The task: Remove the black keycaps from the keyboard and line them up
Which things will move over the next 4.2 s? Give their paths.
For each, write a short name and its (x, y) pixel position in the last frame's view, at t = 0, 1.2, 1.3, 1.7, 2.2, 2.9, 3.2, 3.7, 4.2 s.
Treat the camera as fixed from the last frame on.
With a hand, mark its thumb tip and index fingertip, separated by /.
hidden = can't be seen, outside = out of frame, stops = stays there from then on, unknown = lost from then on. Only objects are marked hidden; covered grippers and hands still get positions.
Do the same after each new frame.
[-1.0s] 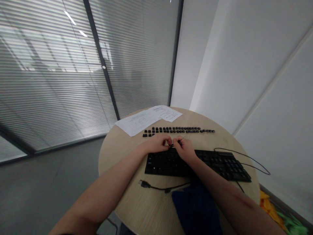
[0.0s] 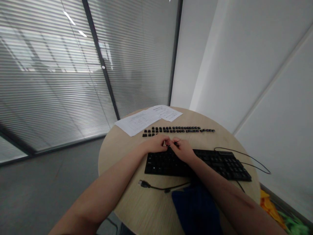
black keycap: (167, 144) (167, 144) (167, 144) (162, 135) (157, 134) (160, 135) stops
left hand: (165, 148)/(168, 147) (166, 148)/(167, 147) (166, 147)/(168, 146) (160, 138)/(165, 133) (154, 131)/(156, 128) (159, 136)/(162, 135) (160, 137)/(163, 135) (156, 131)/(158, 130) (160, 135)/(160, 135)
right hand: (170, 143)/(169, 146) (171, 141)/(169, 145) (172, 140)/(170, 145) (177, 136)/(176, 142) (176, 137)/(176, 145) stops

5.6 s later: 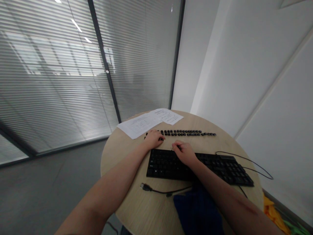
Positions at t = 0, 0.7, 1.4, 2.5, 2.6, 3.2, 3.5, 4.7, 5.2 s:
left hand: (162, 141)/(164, 140) (162, 140)/(165, 138) (157, 136)/(160, 134) (163, 141)/(164, 139) (162, 139)/(163, 138) (159, 133)/(159, 134) (156, 131)/(157, 132) (170, 147)/(167, 149) (171, 148)/(167, 149)

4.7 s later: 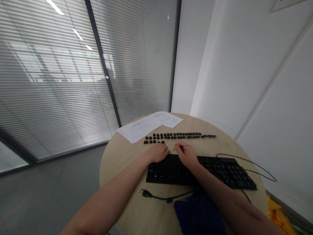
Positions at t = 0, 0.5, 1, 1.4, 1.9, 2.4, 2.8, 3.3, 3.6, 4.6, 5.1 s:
wire keycap puller: (179, 148) (179, 148) (182, 141) (190, 133) (180, 153) (180, 157) (179, 156) (182, 154) (183, 150) (190, 145) (190, 145)
black keycap: hidden hidden hidden hidden hidden hidden hidden (176, 157) (176, 153) (166, 139) (165, 141)
left hand: (170, 151)/(167, 153) (171, 151)/(167, 152) (167, 148)/(168, 148) (173, 154)/(172, 156) (174, 154)/(172, 157) (174, 154)/(173, 156) (174, 154)/(173, 156) (173, 153)/(174, 154) (175, 155)/(177, 153) (166, 140)/(167, 139) (165, 143)/(165, 141)
right hand: (176, 144)/(177, 152) (176, 145)/(177, 152) (178, 140)/(179, 143) (190, 128)/(188, 132) (181, 145)/(181, 151) (179, 149)/(180, 155) (177, 158)/(177, 160) (183, 149)/(184, 153) (183, 148)/(183, 152) (191, 143)/(190, 145) (190, 143)/(189, 145)

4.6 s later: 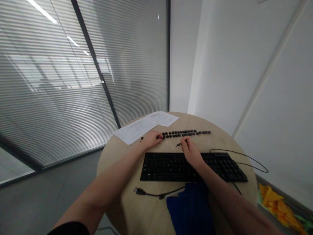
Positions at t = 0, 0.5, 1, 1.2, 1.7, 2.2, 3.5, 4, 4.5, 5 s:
wire keycap puller: (182, 143) (182, 143) (180, 145) (177, 152) (176, 155) (174, 155) (175, 150) (175, 150) (181, 145) (180, 145)
black keycap: hidden hidden hidden hidden hidden hidden (170, 153) (164, 153) (164, 138) (164, 140)
left hand: (161, 140)/(162, 138) (160, 142)/(160, 141) (158, 140)/(159, 140) (164, 150)/(165, 150) (165, 156)/(168, 156) (165, 157)/(168, 156) (168, 156)/(170, 157) (165, 158)/(167, 156) (162, 141)/(163, 140) (163, 142)/(166, 140)
right hand: (182, 141)/(182, 143) (181, 141)/(181, 143) (181, 142)/(181, 146) (177, 146)/(178, 152) (175, 150)/(177, 155) (171, 156)/(172, 159) (174, 150)/(175, 154) (173, 151)/(173, 155) (180, 142)/(180, 147) (179, 143)/(179, 147)

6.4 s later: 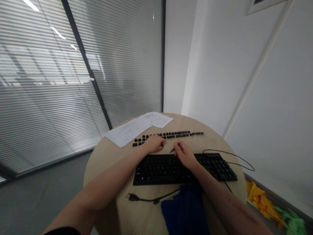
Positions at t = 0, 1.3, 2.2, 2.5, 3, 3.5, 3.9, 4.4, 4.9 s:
wire keycap puller: (175, 148) (176, 148) (176, 148) (175, 147) (175, 148) (176, 152) (175, 156) (172, 156) (178, 152)
left hand: (161, 147)/(163, 147) (163, 142)/(161, 143) (162, 144)/(163, 144) (158, 143)/(160, 140) (157, 143)/(161, 138) (158, 148)/(161, 147) (161, 158)/(163, 156) stops
right hand: (174, 145)/(174, 149) (174, 144)/(174, 148) (174, 144)/(174, 148) (174, 144)/(174, 148) (174, 144)/(174, 148) (174, 146)/(176, 152) (173, 151)/(175, 156) (169, 157)/(173, 163) (177, 147)/(178, 155)

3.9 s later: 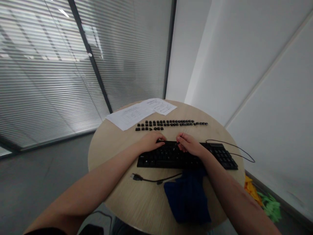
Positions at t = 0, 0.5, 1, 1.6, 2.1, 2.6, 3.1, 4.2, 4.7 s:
wire keycap puller: (178, 142) (176, 142) (182, 139) (177, 140) (185, 134) (185, 133) (186, 133) (180, 142) (180, 140)
black keycap: hidden hidden (175, 143) (171, 143) (164, 133) (165, 128) stops
left hand: (164, 143)/(166, 142) (164, 143)/(165, 142) (163, 143)/(165, 142) (170, 145)/(171, 144) (163, 136)/(165, 134) (165, 130)/(165, 129) (163, 128)/(163, 127) (164, 142)/(162, 143) (164, 142)/(162, 143)
right hand: (176, 138)/(178, 143) (173, 144)/(175, 149) (181, 134)/(181, 142) (177, 136)/(178, 143) (184, 130)/(184, 137) (184, 129)/(183, 134) (185, 129)/(184, 134) (178, 139)/(180, 143) (176, 142)/(179, 148)

